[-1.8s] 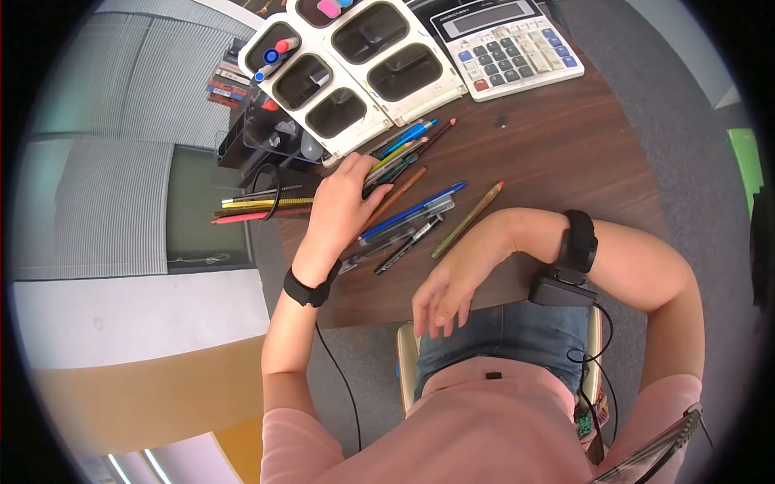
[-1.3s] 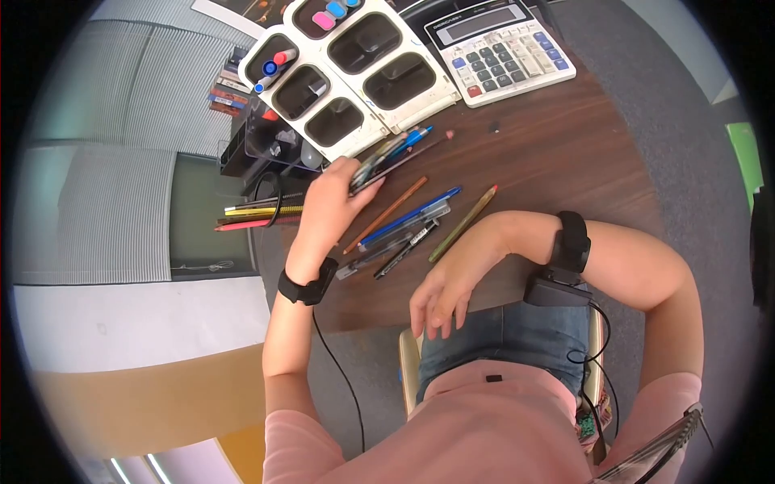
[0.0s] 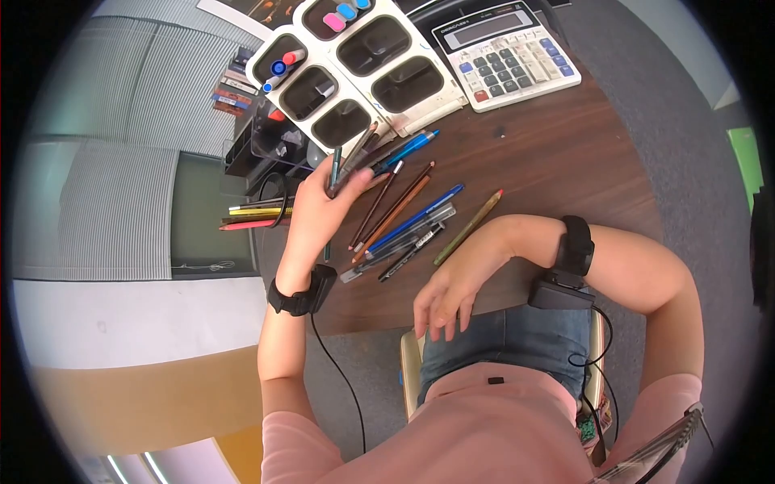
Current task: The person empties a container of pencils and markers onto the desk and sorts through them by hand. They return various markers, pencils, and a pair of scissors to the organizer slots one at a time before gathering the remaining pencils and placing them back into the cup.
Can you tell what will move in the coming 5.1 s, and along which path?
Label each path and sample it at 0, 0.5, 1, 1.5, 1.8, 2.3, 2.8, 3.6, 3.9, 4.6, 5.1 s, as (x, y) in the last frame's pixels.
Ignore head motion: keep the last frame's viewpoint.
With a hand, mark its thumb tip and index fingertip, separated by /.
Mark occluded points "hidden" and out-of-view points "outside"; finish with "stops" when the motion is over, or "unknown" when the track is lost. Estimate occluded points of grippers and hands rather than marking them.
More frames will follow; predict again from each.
bunch of dark and green pencils: (345, 167) (278, 166) (292, 174) (319, 193) (305, 199) (204, 234) (243, 218) (264, 202) stops
left hand: (366, 174)/(356, 159) (283, 143)/(308, 160) (302, 145)/(307, 174) (300, 155)/(306, 184) (245, 168)/(275, 202) (135, 239)/(166, 266) (168, 217)/(186, 229) (437, 399)/(442, 389) (470, 299)/(481, 290) (438, 246)/(476, 271) (438, 247)/(470, 272)
right hand: (435, 327)/(425, 337) (435, 327)/(424, 337) (436, 328)/(425, 338) (436, 327)/(425, 337) (435, 328)/(424, 338) (433, 326)/(423, 337) (433, 327)/(422, 336) (432, 311)/(433, 327) (410, 236)/(403, 246) (374, 205)/(357, 198) (375, 212)/(366, 199)

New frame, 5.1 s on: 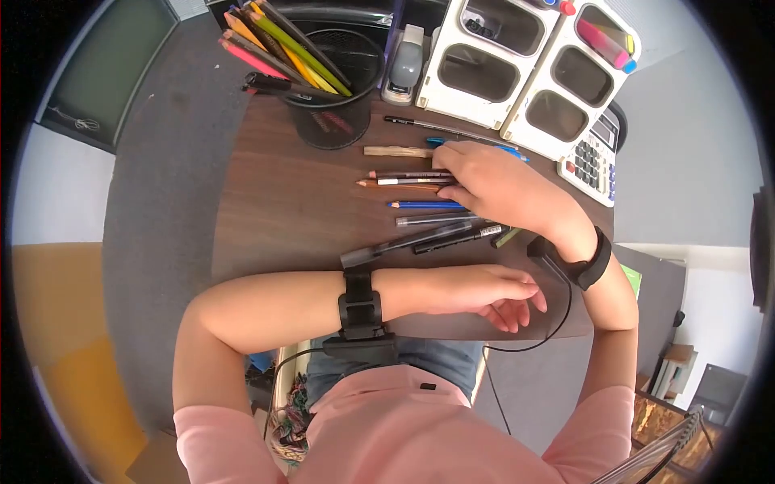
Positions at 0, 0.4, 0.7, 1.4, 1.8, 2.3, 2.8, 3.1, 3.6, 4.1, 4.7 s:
bunch of brown pencils: (424, 180) (452, 149) (469, 164) (540, 112) outside (335, 85) stops
blue pencil: (430, 204) (430, 204) (430, 204) (526, 100) outside (340, 71) stops
thin black and silver pencil: (438, 128) (438, 128) (438, 128) (438, 128) (438, 128) (438, 128) (459, 135) (462, 143) (459, 215) (528, 208) (542, 102)
bright blue pen: (472, 145) (472, 145) (472, 145) (472, 145) (472, 145) (472, 145) (459, 146) (469, 172) (443, 162) stops
left hand: (535, 282)/(538, 312) (537, 285)/(540, 312) (535, 292)/(537, 313) (536, 290)/(539, 315) (533, 295)/(535, 314) (535, 281)/(535, 314) (536, 284)/(533, 316) (536, 297)/(529, 327) (516, 361)/(503, 373) stops
right hand: (447, 192)/(448, 171) (478, 179)/(477, 159) (477, 182)/(480, 162) (478, 102)/(482, 120) unknown

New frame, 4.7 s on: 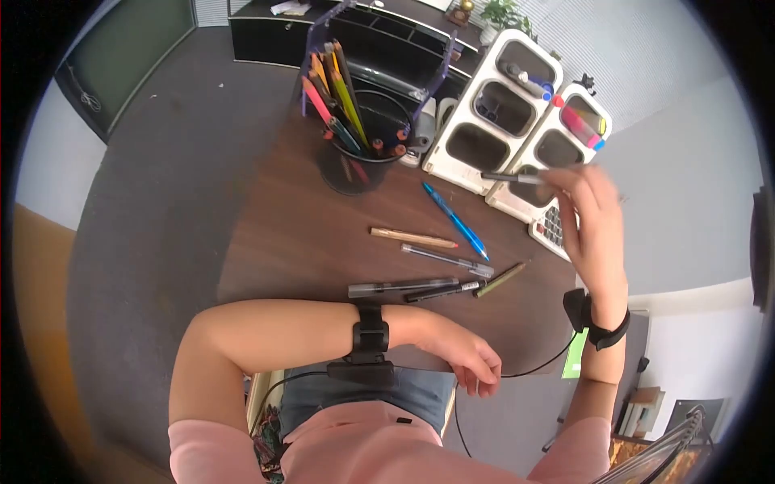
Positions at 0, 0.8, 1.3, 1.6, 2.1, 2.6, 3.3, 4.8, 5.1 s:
thin black and silver pencil: (527, 179) (351, 92) stops
thick olive-green pencil: (503, 278) (503, 278) (497, 278) (413, 231) (486, 187) (566, 164) hidden hidden (542, 155)
thick natural wood pencil: (414, 238) (414, 238) (414, 238) (414, 238) (488, 193) (566, 169) hidden hidden hidden
bright blue pen: (457, 221) (457, 221) (457, 221) (457, 221) (457, 221) (457, 221) (457, 221) (547, 240) (537, 245)
bunch of clear and black pens: (430, 280) (430, 280) (430, 280) (430, 280) (430, 280) (430, 280) (430, 280) (543, 237) (532, 245)
right hand: (558, 203)/(551, 180) (526, 249)/(523, 240) (528, 275)/(528, 266) (450, 246)/(453, 230) (517, 213)/(524, 201) (598, 193)/(593, 182) (468, 259)/(462, 215) (514, 234)/(515, 227) (540, 222)/(537, 228)

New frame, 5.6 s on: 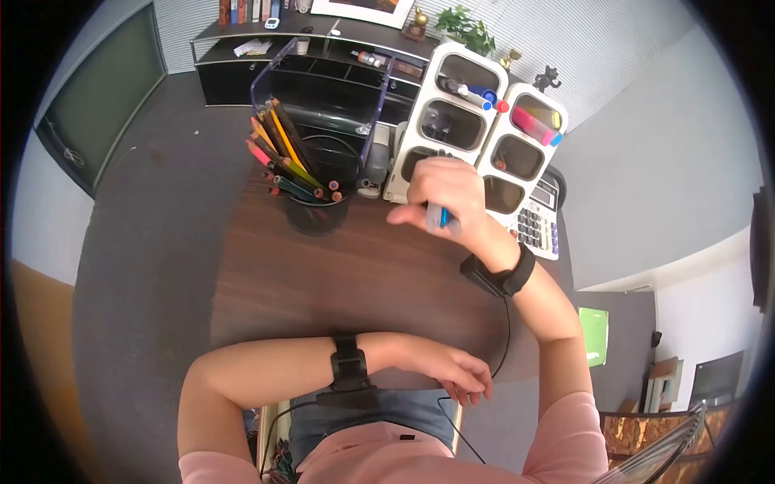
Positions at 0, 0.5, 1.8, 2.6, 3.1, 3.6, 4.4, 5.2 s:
bright blue pen: (444, 212) (443, 200) (439, 182) stops
bunch of clear and black pens: (441, 213) (447, 204) (422, 175) stops
large bunch of colored pencils: (288, 160) (288, 160) (288, 160) (288, 160) (301, 161) (299, 148) (321, 143) (300, 144)
left hand: (485, 388)/(484, 398) (485, 387)/(485, 398) (490, 373)/(486, 385) (350, 219)/(257, 165) (366, 163)/(273, 106) (345, 134)/(292, 96) (370, 133)/(321, 106) (273, 36)/(266, 36)
right hand: (382, 227)/(418, 205) (399, 195)/(415, 184) (515, 231)/(500, 227) (509, 243)/(496, 240) stops

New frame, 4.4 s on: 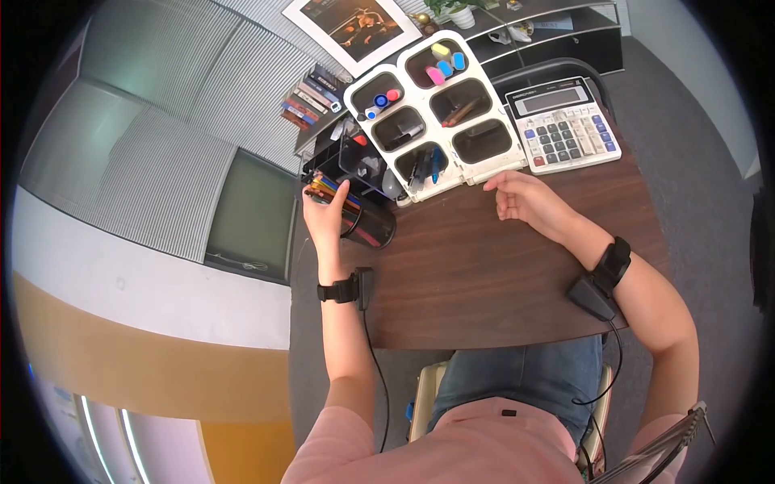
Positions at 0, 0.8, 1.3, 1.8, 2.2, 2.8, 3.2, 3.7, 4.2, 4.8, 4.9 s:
bright blue pen: (435, 167) (435, 167) (435, 167) (435, 167) (435, 167) (435, 161) (436, 158) (435, 192) (460, 206) (493, 215) (493, 215)
bunch of clear and black pens: (419, 171) (419, 171) (419, 171) (419, 171) (419, 171) (420, 163) (421, 163) (430, 192) (453, 205) (467, 227) (467, 227)
large bunch of colored pencils: (338, 200) (293, 221) (443, 263) (490, 234) (485, 222) stops
left hand: (347, 181)/(321, 184) (245, 208)/(247, 206) (477, 286)/(483, 283) (491, 277)/(517, 226) (449, 239)/(492, 213) (441, 187)/(438, 156) (434, 177)/(439, 165) (427, 223)/(442, 199) (453, 248)/(468, 219) (508, 291)/(517, 277) (518, 303)/(529, 290)
right hand: (501, 183)/(488, 189) (501, 182)/(488, 188) (514, 179)/(500, 176) (524, 164)/(511, 161) stops

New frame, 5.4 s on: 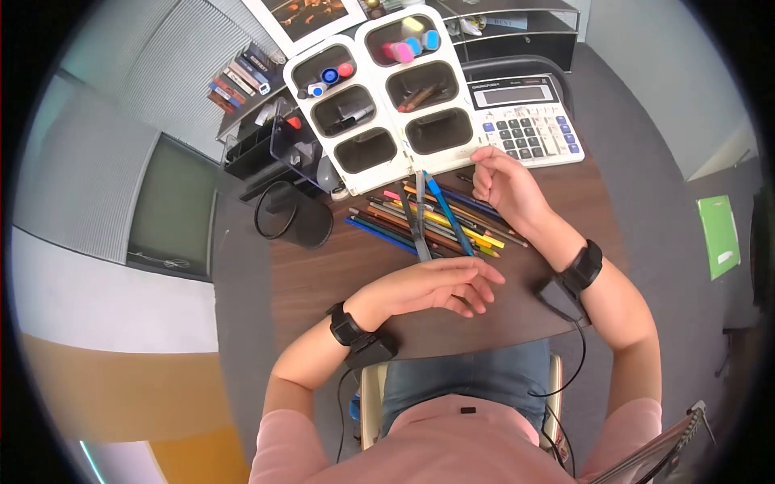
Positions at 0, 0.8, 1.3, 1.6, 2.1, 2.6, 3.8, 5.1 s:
bunch of markers: (327, 79) (327, 79) (327, 79) (327, 79) (327, 79) (317, 83) (400, 222) (403, 223)
left hand: (474, 267)/(498, 281) (461, 280)/(489, 293) (472, 287)/(494, 294) (459, 288)/(485, 297) (457, 286)/(487, 296) (457, 285)/(487, 297) (457, 284)/(486, 293) (454, 280)/(491, 264)
right hand: (486, 159)/(474, 158) (470, 164)/(458, 165) (463, 136)/(453, 134) (420, 126)/(410, 126) (346, 91)/(318, 68) (296, 112)/(283, 91) (387, 245)/(359, 239) (384, 44)/(388, 32)

